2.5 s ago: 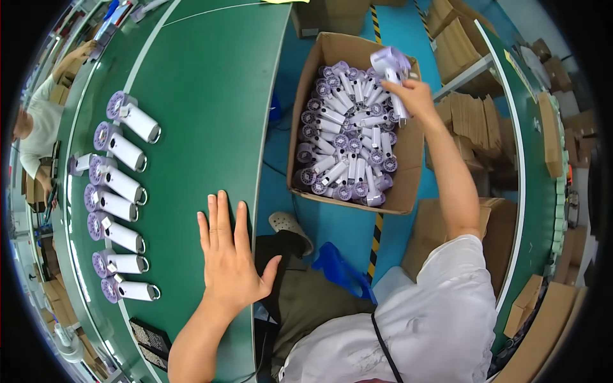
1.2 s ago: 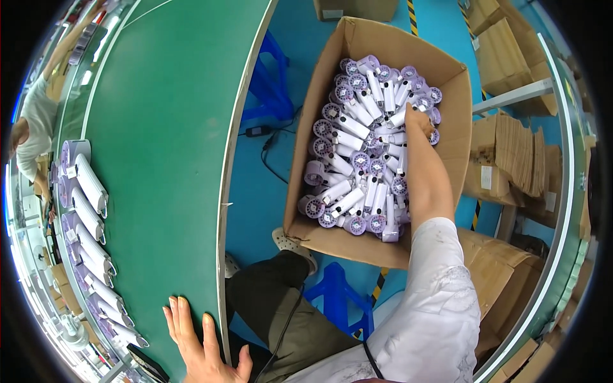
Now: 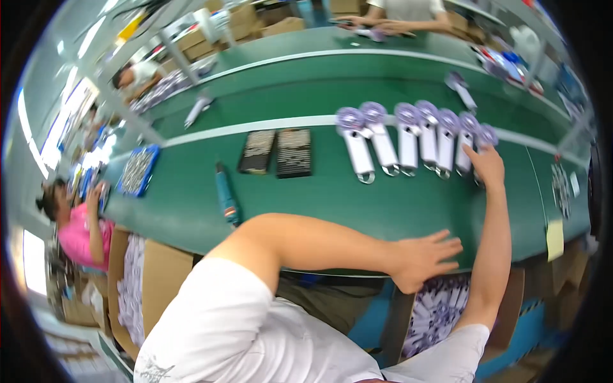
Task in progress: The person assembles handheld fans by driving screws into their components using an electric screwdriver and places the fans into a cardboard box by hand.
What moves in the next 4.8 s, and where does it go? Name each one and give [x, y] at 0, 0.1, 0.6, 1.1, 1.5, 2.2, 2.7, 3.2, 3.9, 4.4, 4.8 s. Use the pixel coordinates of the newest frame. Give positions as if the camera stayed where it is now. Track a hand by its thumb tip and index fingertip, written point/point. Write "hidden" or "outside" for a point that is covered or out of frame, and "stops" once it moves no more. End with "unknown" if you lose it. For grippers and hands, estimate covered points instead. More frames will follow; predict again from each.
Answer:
pair of white and purple handheld fans: [475, 146] [470, 141] [485, 155] [474, 335] [446, 335] [441, 318] [435, 301] [438, 302] hidden hidden hidden
pair of white and purple handheld fans: [437, 137] [437, 137] [437, 137] [437, 137] [437, 137] [437, 137] [437, 137] [437, 137] [428, 132] [440, 128] [510, 298]
left hand: [419, 285]/[456, 264] [417, 284]/[454, 261] [413, 275]/[448, 256] [407, 276]/[448, 260] [405, 274]/[446, 257] [406, 274]/[444, 256] [403, 275]/[442, 259] [406, 276]/[444, 259] [413, 284]/[447, 265] [406, 275]/[436, 262] [408, 272]/[448, 257]
right hand: [467, 150]/[482, 153] [455, 144]/[474, 149] [474, 154]/[489, 155] [470, 325]/[461, 334] [448, 331]/[431, 340] [429, 322]/[438, 322] [422, 310]/[433, 306] [428, 308]/[436, 304] [420, 147]/[436, 141] [419, 136]/[436, 133] [495, 291]/[501, 297]

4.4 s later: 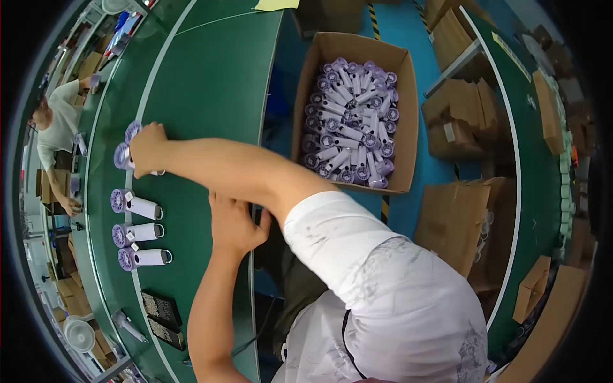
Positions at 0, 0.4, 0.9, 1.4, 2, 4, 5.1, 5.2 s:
pair of white and purple handheld fans: [137, 148] [330, 63] [368, 156] [365, 158] [362, 148] hidden hidden hidden
pair of white and purple handheld fans: [136, 219] [136, 219] [136, 219] [136, 219] [136, 219] [404, 119] hidden hidden
left hand: [265, 213]/[254, 177] [260, 214]/[245, 168] [258, 216]/[245, 168] unknown
right hand: [142, 176]/[143, 151] [315, 86]/[330, 73] [376, 172]/[371, 159] [371, 173]/[366, 160] [370, 155]/[369, 146] [392, 115]/[397, 140] [183, 171]/[179, 162] [165, 244]/[161, 225]

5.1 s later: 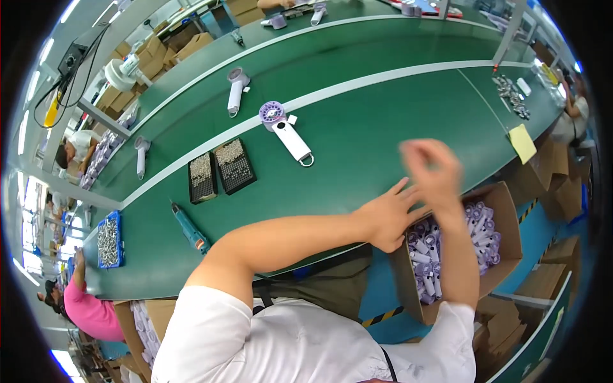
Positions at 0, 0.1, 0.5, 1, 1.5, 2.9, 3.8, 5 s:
white and purple handheld fan: [285, 132] [285, 132] [297, 111] [500, 254] [482, 271] hidden hidden hidden
white and purple handheld fan: [237, 91] [237, 91] [237, 91] [237, 91] [237, 91] [291, 69] [152, 132] [153, 220]
left hand: [403, 238]/[427, 208] [404, 237]/[429, 209] [400, 231]/[424, 204] [395, 233]/[429, 207] [393, 239]/[425, 213] [300, 72]/[285, 75] [137, 153]/[151, 141] [153, 233]/[158, 226]
right hand: [414, 155]/[417, 147] [331, 154]/[344, 142] [296, 138]/[305, 132] [490, 251]/[486, 263] [478, 270]/[477, 281] [376, 333]/[378, 331] [345, 302]/[345, 298] unknown

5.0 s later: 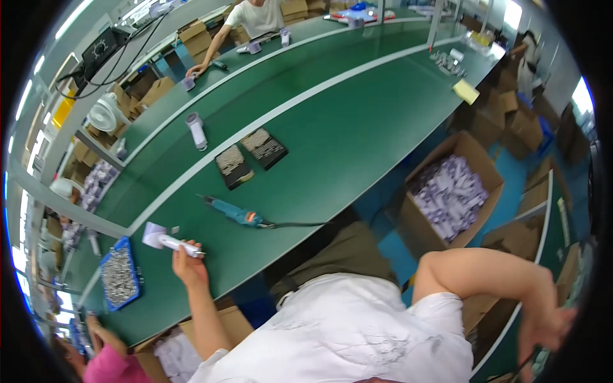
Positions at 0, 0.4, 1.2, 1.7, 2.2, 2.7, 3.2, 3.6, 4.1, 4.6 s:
white and purple handheld fan: [170, 240] [175, 235] [171, 231] [169, 191] [189, 183] [188, 187] [194, 186] stops
teal electric screwdriver: [235, 213] [235, 213] [245, 217] [258, 92] [240, 108] [232, 119] stops
left hand: [179, 246]/[182, 240] [191, 240]/[191, 236] [182, 224]/[191, 226] [183, 182]/[197, 183] [208, 184]/[221, 185] [215, 192]/[223, 192] [222, 192]/[228, 192] stops

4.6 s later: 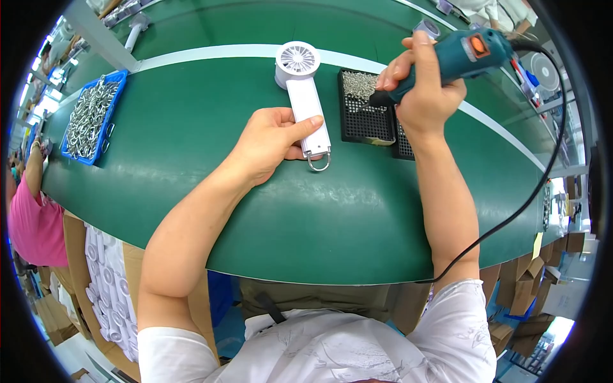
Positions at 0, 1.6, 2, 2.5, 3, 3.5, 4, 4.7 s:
white and purple handheld fan: [305, 101] [309, 99] [307, 96] [308, 72] [282, 177] [290, 185] [292, 191] [316, 201]
teal electric screwdriver: [443, 65] [433, 114] [424, 101] [488, 76] [334, 118] [334, 110] [330, 110] [503, 74]
left hand: [319, 117]/[318, 123] [328, 120]/[326, 128] [323, 118]/[323, 126] [305, 124]/[280, 117] [284, 207]/[262, 189] [266, 158]/[283, 105] [287, 176]/[308, 119] [313, 184]/[320, 133]
right hand: [419, 35]/[406, 41] [375, 89]/[368, 107] [357, 86]/[351, 103] [461, 47]/[441, 54] [314, 137]/[331, 138] [316, 130]/[327, 136] [318, 153]/[327, 136] [493, 21]/[471, 42]

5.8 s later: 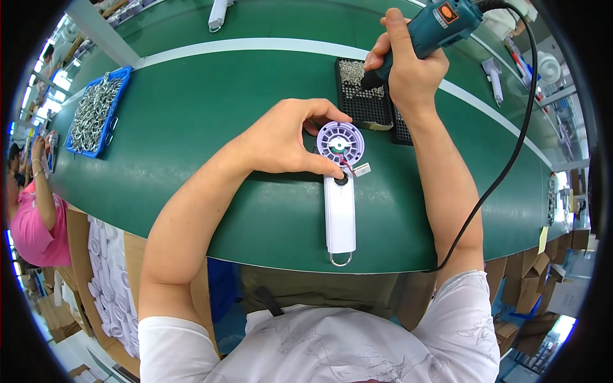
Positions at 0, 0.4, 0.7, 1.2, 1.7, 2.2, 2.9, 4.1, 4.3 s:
white and purple handheld fan: [339, 189] [335, 189] [352, 192] [342, 188] [342, 192] [341, 192] [337, 193] [345, 198] [346, 198]
teal electric screwdriver: [423, 40] [406, 26] [429, 43] [461, 51] [451, 71] [439, 71] [372, 65] [489, 109] [487, 109]
left hand: [339, 176]/[345, 124] [336, 175]/[343, 123] [351, 178]/[357, 127] [340, 175]/[348, 123] [339, 176]/[345, 127] [340, 177]/[343, 132] [337, 171]/[345, 87] [340, 185]/[350, 132] [341, 186]/[351, 132]
right hand: [391, 15]/[384, 23] [360, 16]/[363, 28] [389, 23]/[387, 31] [459, 6]/[426, 4] [462, 44]/[400, 38] [406, 41]/[364, 49] [295, 95]/[307, 102] [474, 77]/[464, 78] [470, 77]/[460, 82]

